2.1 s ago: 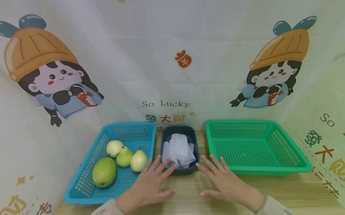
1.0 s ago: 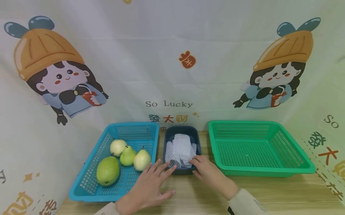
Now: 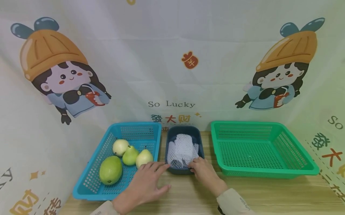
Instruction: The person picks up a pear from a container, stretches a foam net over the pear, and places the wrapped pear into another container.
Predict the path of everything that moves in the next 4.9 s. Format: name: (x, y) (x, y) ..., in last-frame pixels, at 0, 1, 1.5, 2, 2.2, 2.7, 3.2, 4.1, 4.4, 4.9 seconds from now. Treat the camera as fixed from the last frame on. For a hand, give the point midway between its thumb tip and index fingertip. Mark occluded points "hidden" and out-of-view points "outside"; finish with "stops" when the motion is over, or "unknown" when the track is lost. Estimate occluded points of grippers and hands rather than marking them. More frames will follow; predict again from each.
left hand: (166, 169) (152, 152) (145, 146) (142, 142) (139, 140) (135, 138) (133, 142) (134, 150) (133, 149) (131, 147)

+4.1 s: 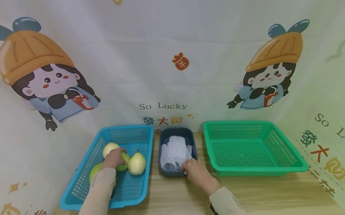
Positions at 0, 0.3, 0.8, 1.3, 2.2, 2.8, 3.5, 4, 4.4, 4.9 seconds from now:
green pear: (122, 162) (122, 162) (121, 162) (122, 156) (152, 156) (173, 185) (184, 206) stops
left hand: (126, 154) (125, 153) (123, 151) (124, 146) (154, 147) (174, 176) (181, 196) (184, 196) (184, 188) (177, 175)

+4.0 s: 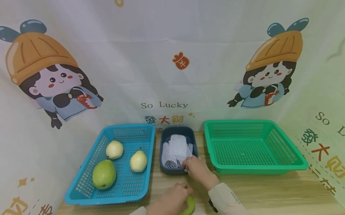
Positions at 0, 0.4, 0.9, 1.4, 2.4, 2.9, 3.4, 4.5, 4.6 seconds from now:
white foam net sleeve: (178, 147) (178, 147) (178, 147) (178, 147) (178, 147) (177, 146) (179, 148) (190, 150) (192, 151)
left hand: (185, 193) (184, 185) (178, 172) (173, 165) stops
right hand: (180, 164) (180, 164) (180, 164) (180, 164) (176, 153) (173, 148) (179, 144) (194, 136) (195, 138)

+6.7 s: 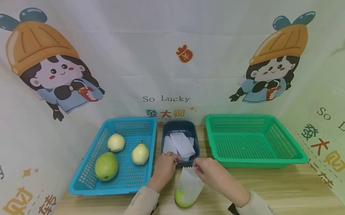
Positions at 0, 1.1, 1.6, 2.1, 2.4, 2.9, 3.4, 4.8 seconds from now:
green pear: (185, 196) (185, 196) (185, 196) (185, 196) (185, 197) (185, 196) (186, 195) (189, 180)
white foam net sleeve: (190, 186) (190, 189) (190, 189) (190, 189) (190, 189) (189, 189) (190, 188) (200, 167)
left hand: (173, 157) (173, 157) (173, 158) (172, 158) (170, 167) (169, 185) (175, 191) (177, 176)
right hand: (189, 164) (186, 163) (192, 174) (184, 181) (184, 182) (183, 182) (185, 183) (188, 168)

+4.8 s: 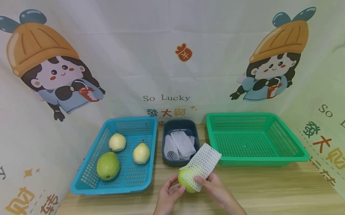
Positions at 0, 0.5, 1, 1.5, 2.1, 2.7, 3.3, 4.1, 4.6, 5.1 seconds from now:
green pear: (190, 179) (191, 178) (191, 179) (191, 177) (195, 179) (193, 177) (191, 177) (191, 178) (191, 177) (197, 172)
white foam net sleeve: (201, 166) (198, 170) (196, 173) (195, 170) (201, 171) (196, 173) (193, 176) (191, 180) (191, 177) (198, 172)
right hand: (189, 167) (187, 170) (184, 174) (189, 168) (192, 164) (188, 166) (186, 168) (183, 174) (186, 173) (196, 164)

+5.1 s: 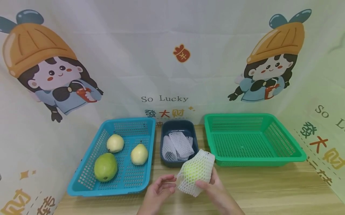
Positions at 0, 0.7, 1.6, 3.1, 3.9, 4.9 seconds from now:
green pear: (195, 173) (201, 170) (207, 168) (229, 130) (231, 135) (227, 139)
white foam net sleeve: (196, 173) (201, 169) (207, 167) (228, 130) (229, 136) (225, 139)
left hand: (170, 176) (171, 165) (178, 157) stops
right hand: (194, 165) (198, 162) (203, 159) (220, 123) (220, 132) (221, 133)

